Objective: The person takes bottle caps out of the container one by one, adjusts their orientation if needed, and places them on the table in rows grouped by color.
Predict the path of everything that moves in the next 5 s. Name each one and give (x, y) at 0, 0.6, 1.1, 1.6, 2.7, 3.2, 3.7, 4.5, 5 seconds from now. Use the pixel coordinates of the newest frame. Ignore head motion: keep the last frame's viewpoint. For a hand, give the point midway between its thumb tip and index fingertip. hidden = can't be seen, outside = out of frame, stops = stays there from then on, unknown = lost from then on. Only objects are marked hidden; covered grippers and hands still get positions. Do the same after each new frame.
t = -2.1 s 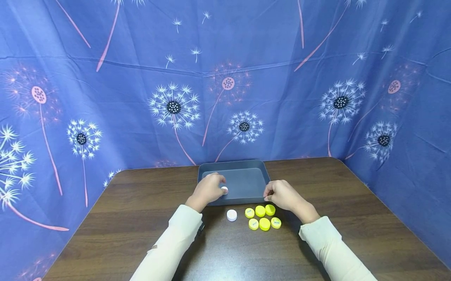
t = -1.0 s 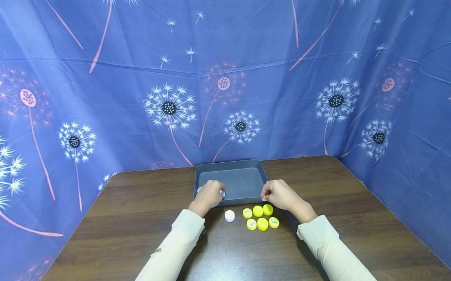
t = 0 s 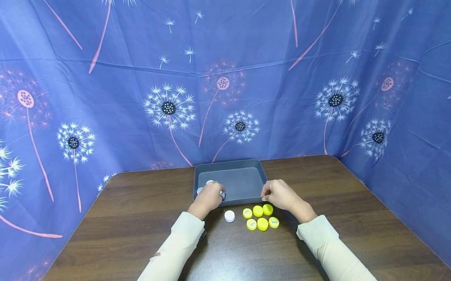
white bottle cap: (222, 194) (218, 191) (217, 200) (217, 216) stops
left hand: (225, 196) (223, 192) (223, 202) (220, 217) (218, 218) (217, 218) (215, 200) (213, 195) (214, 196)

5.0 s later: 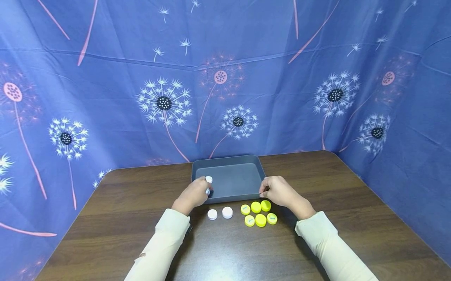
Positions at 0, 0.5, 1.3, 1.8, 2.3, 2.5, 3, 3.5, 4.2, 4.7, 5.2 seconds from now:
white bottle cap with faint print: (208, 191) (208, 190) (211, 193) (223, 209) (232, 222) (232, 225) stops
left hand: (212, 193) (212, 193) (219, 198) (227, 215) (234, 229) (234, 232) (235, 234) (236, 230) (232, 217) (213, 197) (207, 187)

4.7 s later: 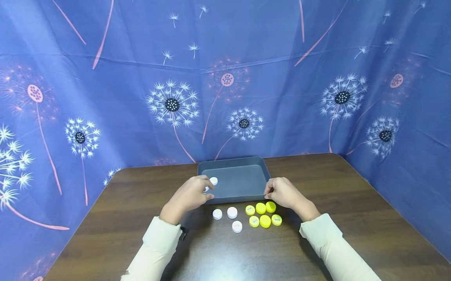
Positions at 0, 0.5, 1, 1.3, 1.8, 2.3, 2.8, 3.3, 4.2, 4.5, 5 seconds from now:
white bottle cap with green mark: (214, 181) (214, 181) (214, 181) (214, 181) (215, 181) (214, 183) (215, 180) (214, 183) (222, 217) (221, 225) (222, 229)
left hand: (218, 197) (213, 187) (216, 182) (216, 185) (220, 186) (218, 185) (218, 182) (218, 187) (222, 224) (221, 232) (222, 233)

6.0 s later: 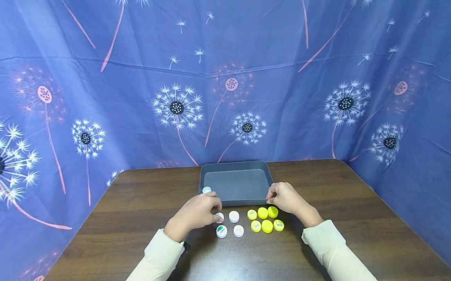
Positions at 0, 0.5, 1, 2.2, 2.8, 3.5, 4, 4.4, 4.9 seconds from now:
white bottle cap: (206, 190) (206, 190) (208, 190) (211, 193) (211, 191) (211, 192) (210, 186) (207, 185) (203, 205)
left hand: (224, 219) (215, 193) (211, 188) (214, 191) (217, 195) (217, 196) (217, 188) (212, 189) (206, 212)

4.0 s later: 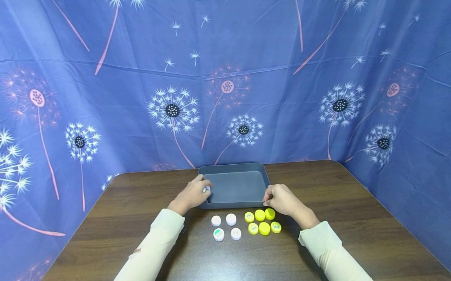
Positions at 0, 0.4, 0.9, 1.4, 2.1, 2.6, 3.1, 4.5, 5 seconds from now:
white bottle cap: (206, 189) (203, 188) (200, 208) (203, 222) stops
left hand: (214, 190) (209, 192) (202, 215) (204, 228) (206, 227) (205, 224) (205, 198) (208, 201) (212, 203)

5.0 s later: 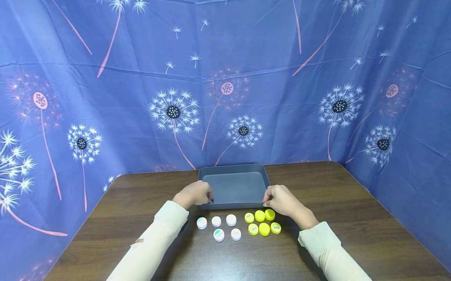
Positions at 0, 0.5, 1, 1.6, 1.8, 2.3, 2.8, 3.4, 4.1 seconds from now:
white bottle cap: (210, 201) (211, 200) (211, 200) (210, 196) (209, 195) (209, 192) (203, 205) (200, 231) (204, 238)
left hand: (212, 203) (213, 203) (213, 204) (214, 203) (214, 203) (213, 193) (205, 209) (202, 238) (205, 245)

